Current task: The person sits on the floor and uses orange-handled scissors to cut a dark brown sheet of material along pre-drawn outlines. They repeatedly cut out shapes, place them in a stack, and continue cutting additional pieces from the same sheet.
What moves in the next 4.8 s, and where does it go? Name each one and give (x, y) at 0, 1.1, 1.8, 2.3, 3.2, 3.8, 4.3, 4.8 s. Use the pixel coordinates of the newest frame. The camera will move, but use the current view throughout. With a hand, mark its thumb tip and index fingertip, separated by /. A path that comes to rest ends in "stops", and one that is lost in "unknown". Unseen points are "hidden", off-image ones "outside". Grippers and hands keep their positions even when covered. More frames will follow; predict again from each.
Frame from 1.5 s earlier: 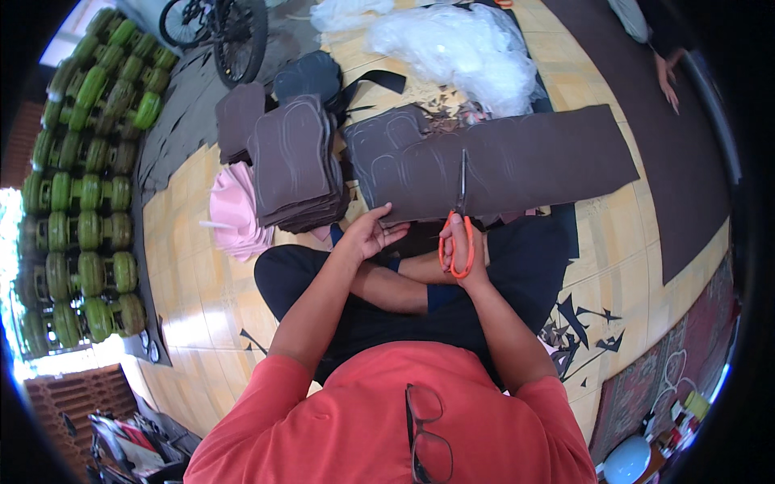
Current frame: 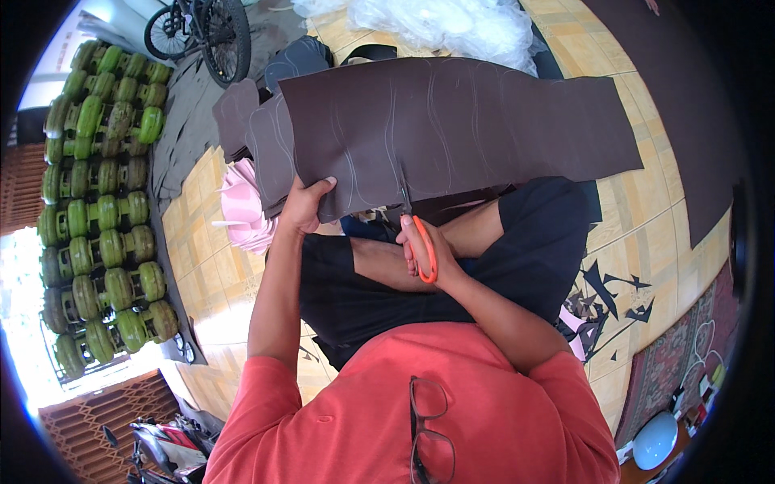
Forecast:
orange-handled scissors: (411, 218) (408, 220) (406, 203) (406, 185) (431, 171) (450, 173) (473, 174) (449, 232)
dark brown sheet with outlines: (454, 131) (460, 148) (467, 141) (489, 134) (489, 137) (489, 137) (503, 126) (462, 98)
brown cut piece with sole outlines: hidden (344, 187) (336, 187) (324, 194) (256, 162) (271, 147) stops
left hand: (332, 179)/(326, 161) (349, 229)/(348, 218) (343, 237)/(343, 230) (334, 245)/(337, 238) (262, 189)/(267, 183) (324, 198)/(318, 197) (412, 182)/(427, 182) (364, 144)/(363, 130)
right hand: (407, 217)/(404, 245) (401, 210)/(397, 237) (403, 189)/(397, 220) (401, 174)/(402, 207) (430, 168)/(429, 198) (449, 169)/(442, 196) (469, 170)/(457, 194) (446, 233)/(436, 257)

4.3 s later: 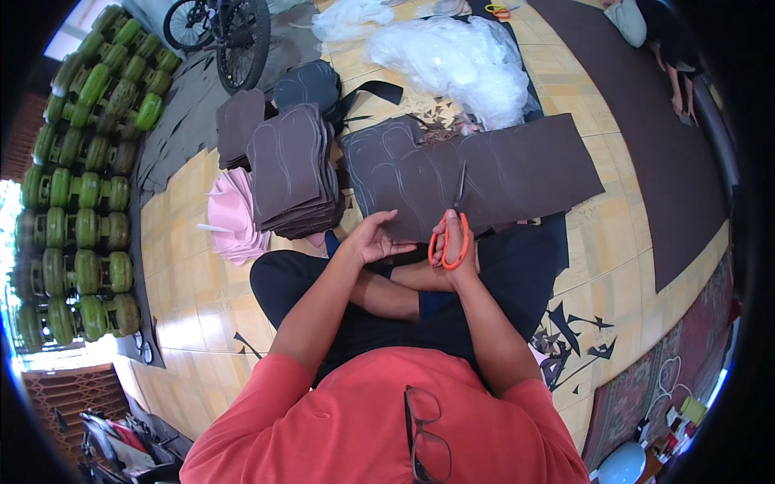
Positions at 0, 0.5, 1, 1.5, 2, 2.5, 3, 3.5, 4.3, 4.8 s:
orange-handled scissors: (457, 215) (430, 266) (401, 259) (400, 255) (399, 251) (397, 246) (396, 240) (390, 246) (389, 235) (394, 225)
dark brown sheet with outlines: (490, 175) (459, 147) (442, 163) (439, 165) (434, 168) (425, 177) (434, 183) (438, 184) (448, 183) (451, 181)
brown cut piece with sole outlines: hidden hidden hidden hidden hidden hidden (339, 194) (339, 208) (334, 214) (329, 215)
left hand: (400, 216)/(412, 218) (362, 175)/(362, 162) (332, 190)/(331, 175) (332, 196)/(330, 179) (332, 204)/(330, 193) (329, 224)/(329, 213) (327, 244)/(328, 238) (332, 263)/(334, 261) (326, 272)/(330, 269) (320, 276)/(325, 273)
right hand: (455, 211)/(440, 232) (427, 266)/(415, 287) (393, 258)/(389, 276) (395, 254)/(390, 276) (396, 249)/(391, 270) (391, 246)/(389, 270) (398, 231)/(387, 266) (384, 239)/(378, 263) (386, 228)/(381, 255) (388, 221)/(387, 249)

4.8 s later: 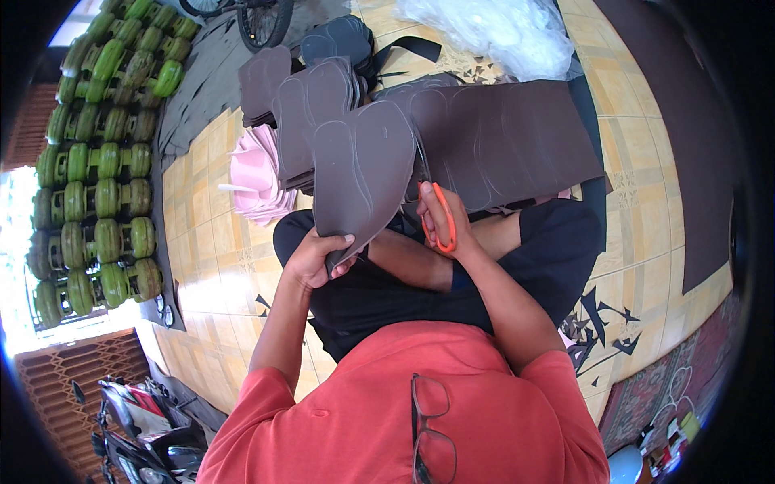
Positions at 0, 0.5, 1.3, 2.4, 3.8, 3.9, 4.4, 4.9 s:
orange-handled scissors: (432, 188) (425, 171) (482, 176) (476, 182) (508, 281) (508, 283) (502, 277) (500, 273)
dark brown sheet with outlines: (496, 145) (494, 146) (494, 146) (508, 147) (555, 177) (554, 179) (541, 185) (532, 199)
brown cut piece with sole outlines: (362, 173) (347, 185) (314, 113) stops
left hand: (349, 239)/(355, 235) (336, 251)/(340, 245) (291, 159)/(282, 152) (432, 170)/(432, 169) (448, 172)/(452, 144) (449, 174)/(453, 146) (441, 187)/(447, 162) (437, 204)/(446, 179)
right hand: (426, 183)/(422, 213) (420, 166)/(423, 200) (486, 177)/(472, 204) (472, 179)/(462, 205) (499, 286)/(491, 295) (504, 286)/(489, 297) (500, 274)/(483, 296) (497, 270)/(479, 292)

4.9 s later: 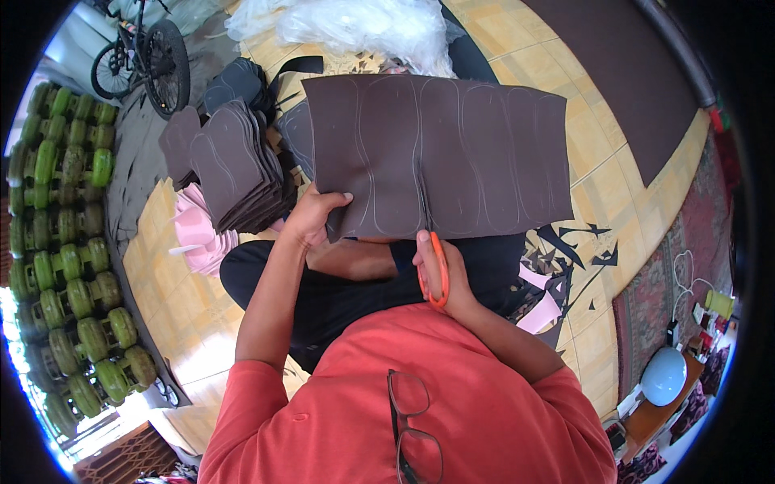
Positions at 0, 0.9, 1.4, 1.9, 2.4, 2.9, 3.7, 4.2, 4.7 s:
orange-handled scissors: (430, 236) (434, 250) (421, 240) (422, 224) (425, 204) (423, 181) (459, 174) (479, 173) (494, 194)
dark brown sheet with outlines: (438, 157) (426, 184) (429, 190) (436, 189) (470, 181) (480, 188) (480, 188) (475, 194) (450, 203)
brown cut piece with sole outlines: hidden (364, 197) (358, 202) (350, 203) (344, 197) (323, 208) (227, 161) stops
left hand: (349, 197)/(352, 172) (351, 247)/(359, 218) (346, 258)/(351, 233) (339, 262)/(345, 248) (332, 265)/(340, 251) (309, 260)/(316, 235) (251, 187)/(240, 185) (432, 226)/(432, 200) (386, 239)/(390, 220)
right hand: (424, 233)/(419, 262) (416, 241)/(407, 254) (418, 228)/(402, 257) (420, 220)/(408, 255) (419, 198)/(417, 234) (427, 180)/(428, 215) (464, 179)/(449, 201) (488, 175)/(465, 194) (481, 206)/(478, 215)

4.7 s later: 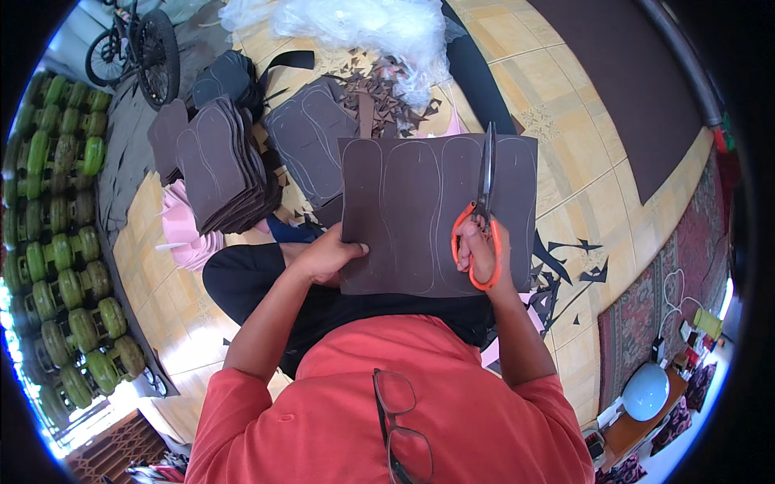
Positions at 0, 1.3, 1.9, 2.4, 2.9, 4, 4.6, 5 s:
orange-handled scissors: (482, 212) (403, 248) (425, 257) (437, 261) (438, 252) (428, 257) (435, 229) (441, 215)
dark brown sheet with outlines: (436, 215) (319, 107) (381, 134) (422, 173) (423, 195) (431, 216) (465, 207) (472, 210)
brown cut piece with sole outlines: hidden hidden hidden hidden (380, 197) (365, 217) (360, 214) (367, 210)
left hand: (368, 249)/(374, 228) (258, 189)/(253, 164) (306, 197)/(301, 169) (354, 206)/(353, 186) (352, 235)/(359, 207) (342, 264)/(348, 232) (330, 260)/(341, 232) (330, 261)/(345, 230)
right hand: (467, 224)/(463, 232) (395, 263)/(403, 267) (412, 267)/(425, 281) (429, 259)/(419, 282) (438, 248)/(416, 276) (428, 251)/(409, 282) (435, 226)/(422, 261) (441, 208)/(428, 242)

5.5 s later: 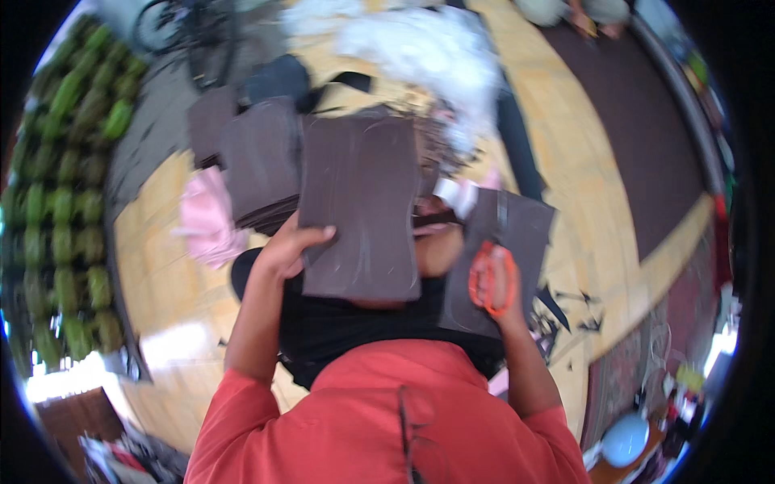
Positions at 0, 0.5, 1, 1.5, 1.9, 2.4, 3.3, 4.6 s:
orange-handled scissors: (496, 248) (498, 242) (498, 250) (520, 249) (516, 243) (511, 241) (507, 236) (359, 206)
dark brown sheet with outlines: (499, 260) (499, 260) (495, 261) (321, 147) (258, 159) stops
brown cut piece with sole outlines: (361, 206) (264, 157) (250, 155) (250, 155) hidden hidden hidden hidden
bunch of brown outlined sheets: (362, 154) (362, 154) (362, 154) (362, 154) (362, 154) (362, 162) (379, 129) (236, 316)
left hand: (331, 229)/(334, 205) (241, 180)/(225, 173) (454, 290)/(455, 278) (290, 185)/(272, 164) (253, 185)/(237, 172) (363, 195)/(329, 193) (360, 156)/(347, 137) (267, 332)/(258, 318)
right hand: (501, 248)/(480, 269) (505, 248)/(480, 264) (503, 256)/(479, 268) (525, 254)/(500, 263) (518, 249)/(497, 258) (510, 248)/(492, 259) (503, 245)/(487, 256) (343, 230)/(345, 224)

